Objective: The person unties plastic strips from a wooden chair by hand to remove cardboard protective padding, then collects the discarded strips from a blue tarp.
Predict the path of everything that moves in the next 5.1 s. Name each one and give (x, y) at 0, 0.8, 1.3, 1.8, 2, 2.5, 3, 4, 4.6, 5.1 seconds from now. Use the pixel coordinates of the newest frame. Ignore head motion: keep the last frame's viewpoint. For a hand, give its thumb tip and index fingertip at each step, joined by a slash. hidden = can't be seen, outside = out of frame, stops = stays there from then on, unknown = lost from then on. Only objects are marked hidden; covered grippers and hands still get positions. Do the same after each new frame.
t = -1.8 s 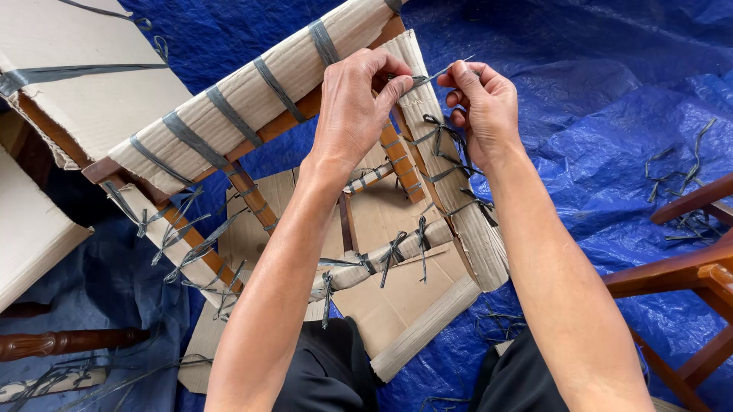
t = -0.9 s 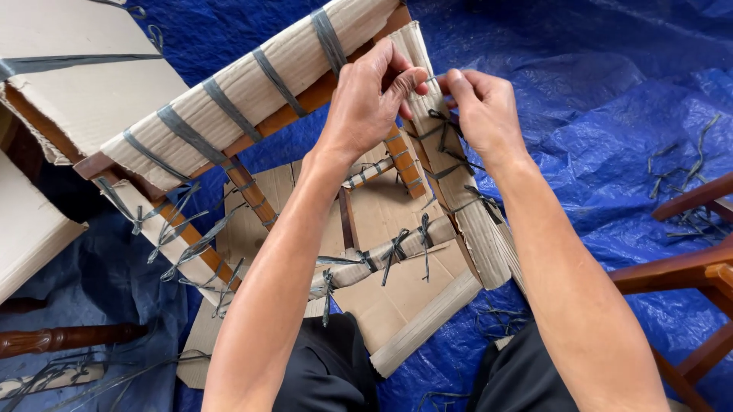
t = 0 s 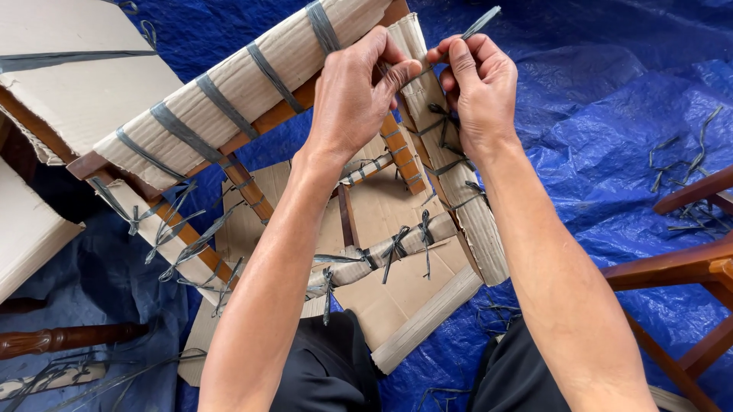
grey plastic strip: (431, 65) (431, 50) (428, 69) (431, 76) (436, 72) (429, 69) (432, 72) hidden hidden hidden
left hand: (421, 65)/(399, 74) (439, 68)/(429, 28) (427, 47)/(429, 42) (427, 76)/(431, 41) (425, 67)/(416, 40) (426, 56)/(431, 42) (420, 64)/(417, 55) unknown
right hand: (452, 40)/(442, 49) (429, 57)/(430, 65) (438, 56)/(434, 66) (437, 75)/(440, 67) (439, 67)/(438, 61) (439, 60)/(443, 55) (440, 60)/(443, 58) (573, 131)/(568, 141) (513, 307)/(512, 304) (524, 211)/(528, 213)

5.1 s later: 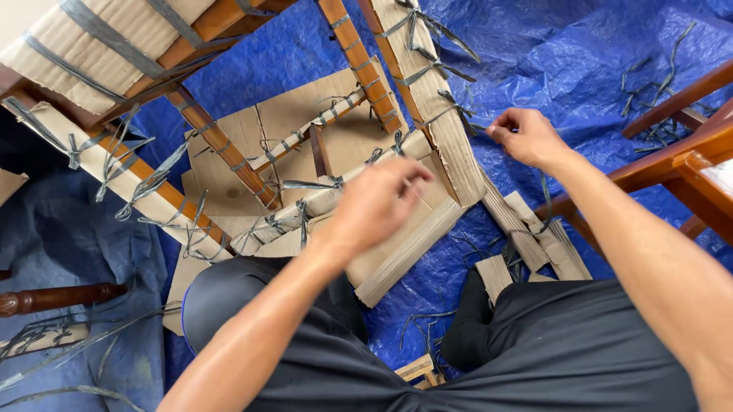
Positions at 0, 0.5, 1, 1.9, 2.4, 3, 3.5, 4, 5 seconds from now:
grey plastic strip: (538, 172) (486, 164) (491, 166) (478, 150) (472, 150) (463, 163) (465, 158) (452, 179) (469, 170)
left hand: (419, 182)/(426, 172) (429, 176)/(417, 169) (405, 170)/(412, 170) (387, 170)/(385, 162) (425, 162)/(429, 166) (420, 194)/(424, 212) (451, 217)/(448, 228) (489, 179)/(482, 180) (452, 165)/(437, 163)
right hand: (492, 128)/(497, 132) (453, 152)/(451, 142) (456, 141)/(458, 138) (467, 133)/(471, 151) (454, 145)/(452, 137) (504, 160)/(482, 161) (485, 157)/(478, 154) (474, 188)/(455, 176) (485, 179)/(485, 171)

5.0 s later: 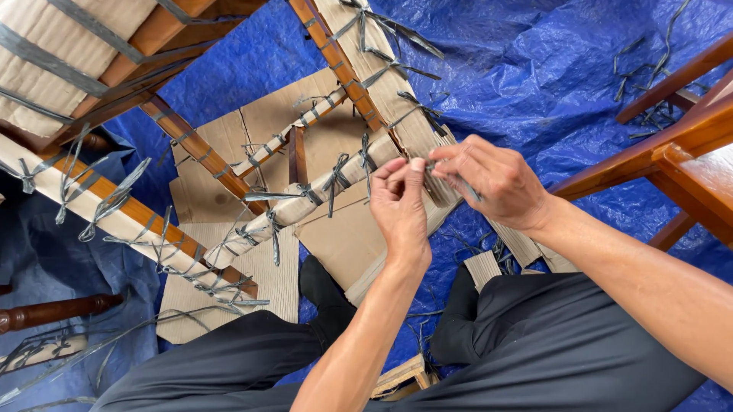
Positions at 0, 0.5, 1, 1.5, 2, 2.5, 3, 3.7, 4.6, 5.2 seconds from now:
grey plastic strip: (433, 167) (432, 156) (433, 155) (448, 151) (454, 169) (463, 158) (455, 156) (443, 151) (440, 152) (431, 151)
left hand: (416, 163)/(404, 161) (400, 178)/(387, 173) (408, 183)/(395, 172) (440, 154)/(441, 131) (437, 147)/(434, 145) (436, 151)/(435, 146) (434, 152)/(433, 147) (431, 151)/(428, 147) (431, 162)/(432, 152) (413, 154)/(412, 136)
right hand: (448, 177)/(445, 169) (458, 141)/(458, 142) (460, 161)/(475, 161) (436, 173)/(437, 170) (434, 175)/(440, 173) (452, 153)/(454, 154) (455, 149)/(455, 148) (445, 150)/(442, 153) (443, 155)/(447, 146) (444, 151)/(447, 146)

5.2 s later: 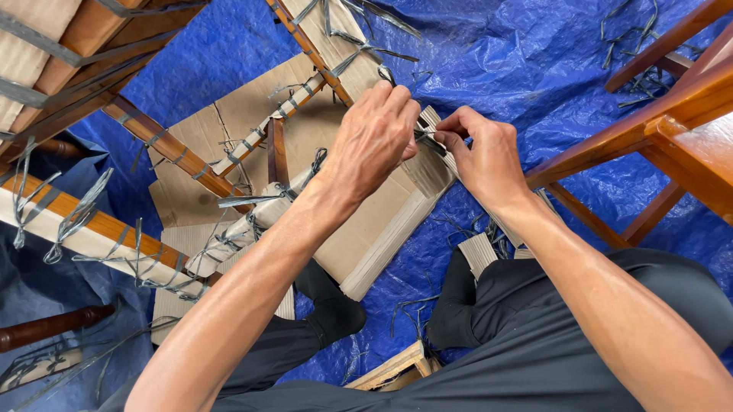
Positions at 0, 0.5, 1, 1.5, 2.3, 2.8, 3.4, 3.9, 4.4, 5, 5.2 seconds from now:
grey plastic strip: hidden hidden hidden (464, 170) (459, 158) (448, 177) (423, 190) (447, 196) (462, 183) (459, 182) (459, 171)
left hand: (406, 139)/(404, 120) (407, 137)/(407, 121) (387, 270)/(388, 258) (379, 258)/(378, 244) (407, 163)/(406, 168) (403, 187)/(399, 191) (420, 216)/(415, 217) (455, 193)/(448, 188) (446, 180)/(446, 179) (445, 178)/(451, 184) (437, 184)/(437, 191)
right hand: (438, 135)/(442, 128) (451, 136)/(460, 124) (475, 220)/(490, 224) (452, 182)/(455, 185) (461, 152)/(455, 147) (456, 208)/(447, 219) (441, 197)/(445, 188) (453, 197)/(442, 185) (467, 189)/(456, 181) (471, 189)/(469, 180) (470, 166)/(475, 161)

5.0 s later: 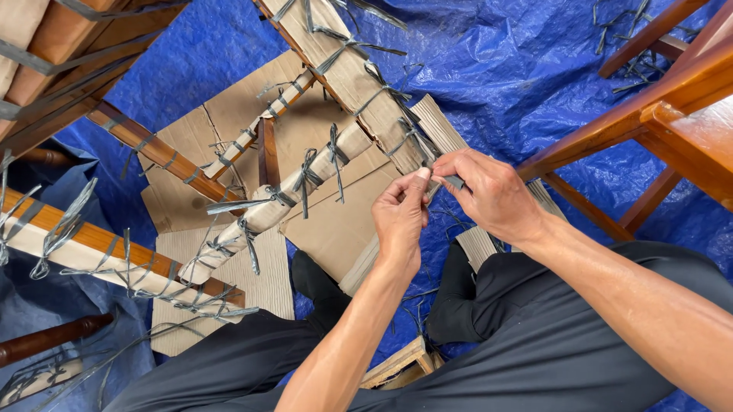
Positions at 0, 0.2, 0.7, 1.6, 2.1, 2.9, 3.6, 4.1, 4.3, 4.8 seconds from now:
grey plastic strip: (438, 176) (438, 165) (433, 159) stops
left hand: (424, 172)/(431, 178) (416, 179)/(417, 186) (416, 180)/(411, 180) (412, 183)/(408, 183) (424, 183)/(421, 178) (421, 177)/(418, 168) (421, 172)/(418, 152) (422, 164)/(412, 150) (422, 161)/(414, 150) (423, 156)/(421, 143)
right hand: (449, 183)/(446, 174) (447, 160)/(452, 154) (444, 141)/(448, 142) (441, 159)/(442, 165) (435, 155)/(435, 158) (430, 157)/(424, 160) (435, 162)/(426, 162) (432, 167)/(429, 158) (428, 165)/(435, 156) (432, 161)/(439, 155)

